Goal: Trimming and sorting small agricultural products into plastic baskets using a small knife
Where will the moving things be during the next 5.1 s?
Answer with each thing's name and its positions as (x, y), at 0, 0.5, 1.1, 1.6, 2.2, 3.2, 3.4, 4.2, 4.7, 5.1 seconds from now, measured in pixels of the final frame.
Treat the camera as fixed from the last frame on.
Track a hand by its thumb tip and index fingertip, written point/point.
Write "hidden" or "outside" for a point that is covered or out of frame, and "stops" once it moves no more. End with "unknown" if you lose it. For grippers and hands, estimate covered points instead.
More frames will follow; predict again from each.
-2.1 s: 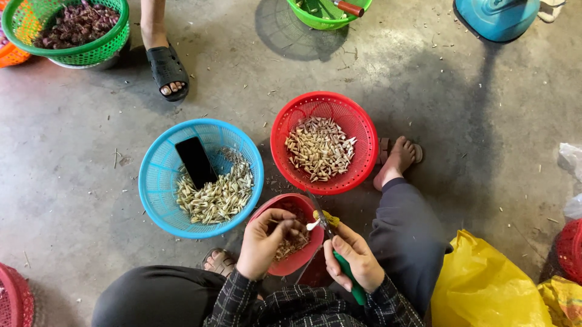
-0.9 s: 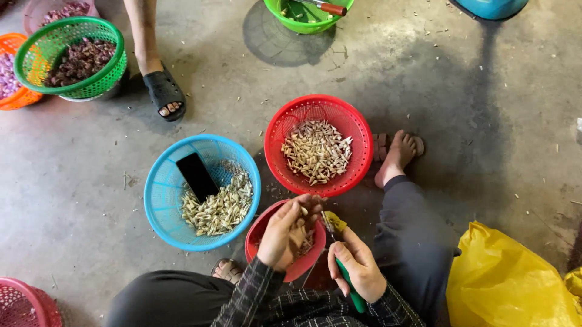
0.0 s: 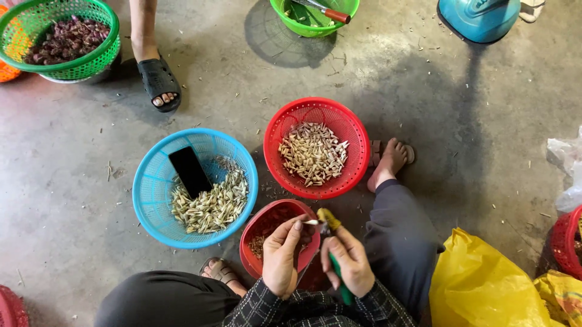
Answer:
small knife with green handle: (332, 252) (327, 250) (358, 248) (333, 241) (321, 264) (316, 266) (312, 262) (320, 264) (311, 257) (311, 256)
small white garlic clove: hidden hidden hidden hidden (254, 185) (290, 236) (284, 237) (292, 233) (286, 234) (286, 235)
left hand: (299, 228)/(306, 217) (303, 228)/(306, 222) (285, 170)/(294, 152) (231, 189)/(228, 183) (250, 195)/(248, 181) (292, 243)/(290, 228) (293, 243)/(290, 227) (291, 239)/(293, 228) (289, 239)/(287, 233) (290, 242)/(288, 235)
right hand: (331, 241)/(323, 212) (321, 250)/(320, 214) (356, 240)/(355, 210) (335, 251)/(328, 223) (314, 251)/(303, 219) (312, 257)/(301, 227) (309, 260)/(299, 237) (318, 255)/(305, 230) (309, 262)/(303, 229) (309, 261)/(302, 230)

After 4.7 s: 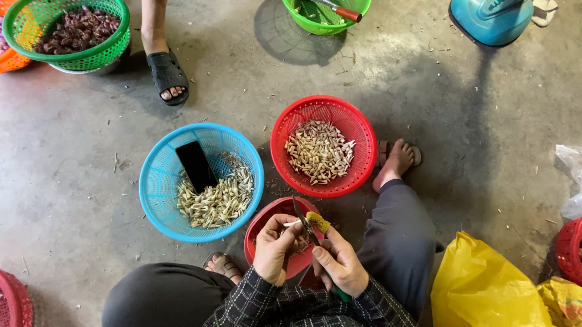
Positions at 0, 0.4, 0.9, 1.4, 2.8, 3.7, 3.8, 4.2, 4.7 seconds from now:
small knife with green handle: (317, 245) (318, 245) (329, 251) (329, 251) (327, 252) (329, 246) (326, 253) (324, 255) (343, 253)
small white garlic clove: (293, 223) (293, 224) (305, 221) (308, 218) (310, 218) (310, 222) (309, 222) (303, 217) (308, 217)
left hand: (296, 228)/(294, 222) (297, 231)/(295, 224) (296, 227)/(300, 220) (295, 228)/(305, 220) (299, 229)/(301, 217) (298, 230)/(299, 219) (298, 228)/(299, 217) (300, 223)/(303, 216) (330, 234)/(336, 221)
right hand: (316, 250)/(310, 219) (316, 249)/(310, 219) (325, 238)/(319, 211) (323, 241)/(319, 212) (325, 242)/(317, 216) (331, 239)/(314, 219) (326, 246)/(318, 213) (320, 246)/(313, 216) (343, 240)/(344, 213)

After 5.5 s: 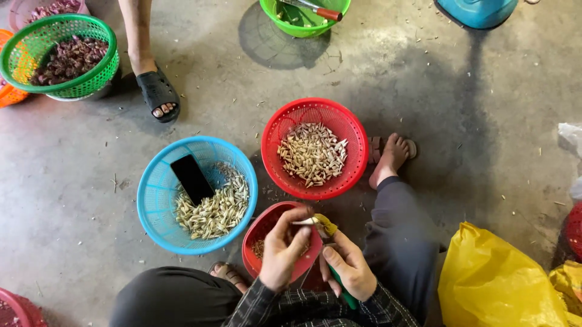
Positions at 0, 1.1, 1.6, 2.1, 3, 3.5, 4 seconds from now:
small knife with green handle: (328, 254) (317, 251) (318, 253) (321, 257) (328, 258) (341, 250) (334, 249)
small white garlic clove: (306, 222) (301, 235) (306, 224) (302, 230) hidden hidden hidden
left hand: (308, 234)/(308, 212) (300, 238)/(298, 231) (295, 234)/(300, 223) (300, 238)/(298, 229) (312, 247)/(305, 241) (239, 179)/(240, 175) (227, 173)/(224, 172)
right hand: (325, 250)/(316, 222) (314, 256)/(309, 227) (312, 256)/(319, 213) (314, 256)/(313, 217) (325, 258)/(321, 233) (338, 249)/(338, 218) (326, 248)/(323, 217)

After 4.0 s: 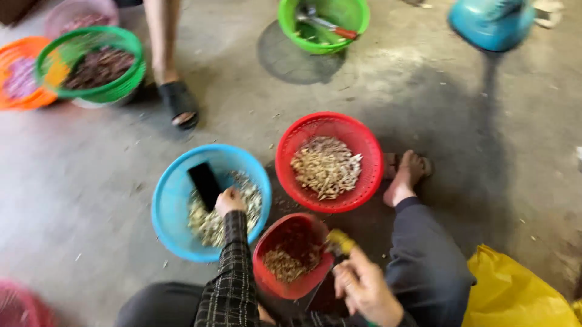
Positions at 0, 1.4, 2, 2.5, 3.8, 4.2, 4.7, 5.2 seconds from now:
small knife with green handle: (347, 271) (321, 277) (323, 282) (314, 275) stops
left hand: (236, 191)/(233, 190) (294, 261)/(294, 251) (295, 262)/(296, 254) (296, 265)/(292, 239) (294, 258)/(300, 256) (298, 263)/(296, 258) stops
right hand: (339, 270)/(335, 238) (325, 276)/(307, 249) (320, 280)/(308, 249) (311, 283)/(308, 254) (316, 280)/(312, 273) (313, 281)/(307, 254) (315, 279)/(308, 266) (313, 281)/(312, 243)

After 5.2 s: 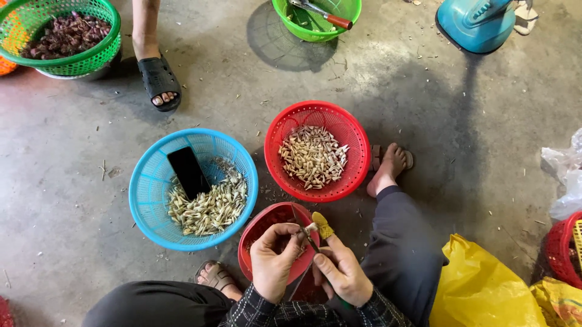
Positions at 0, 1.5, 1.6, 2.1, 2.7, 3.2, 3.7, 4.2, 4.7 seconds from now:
small knife with green handle: (317, 252) (328, 258) (328, 258) (325, 245) (375, 235) (374, 236) (371, 238) (356, 252) (329, 277)
small white garlic clove: hidden hidden hidden hidden hidden hidden hidden (300, 241) (311, 251)
left hand: (300, 240)/(298, 232) (293, 228)/(291, 217) (294, 229)/(297, 220) (311, 236)/(311, 221) (292, 234)/(290, 232) (296, 249)/(287, 254) (292, 234)/(290, 232) (297, 248)/(297, 242) (305, 265)/(305, 259)
right hand: (316, 257)/(314, 221) (325, 252)/(317, 222) (327, 252)/(312, 230) (330, 256)/(320, 225) (377, 239)/(371, 210) (376, 241)/(368, 212) (371, 242)/(365, 213) (355, 254)/(348, 225) (328, 280)/(317, 258)

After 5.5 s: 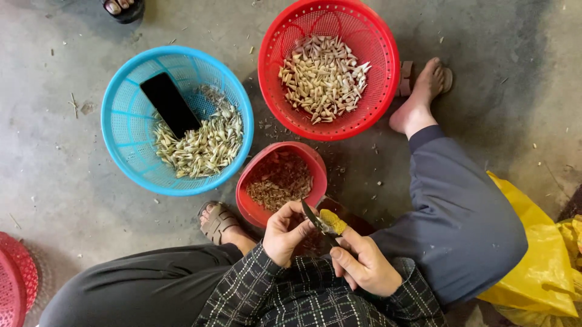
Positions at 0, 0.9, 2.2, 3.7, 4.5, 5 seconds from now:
small knife with green handle: (335, 243) (337, 243) (346, 238) (351, 220) (334, 228) (371, 218)
left hand: (313, 225)/(311, 214) (318, 226)/(314, 214) (306, 219)/(304, 212) (298, 181)/(302, 175) (315, 212)/(315, 204) (294, 162)/(293, 158)
right hand: (334, 250)/(322, 222) (340, 240)/(322, 218) (344, 233)/(336, 205) (352, 222)/(348, 192) (333, 231)/(326, 206) (372, 211)/(371, 183)

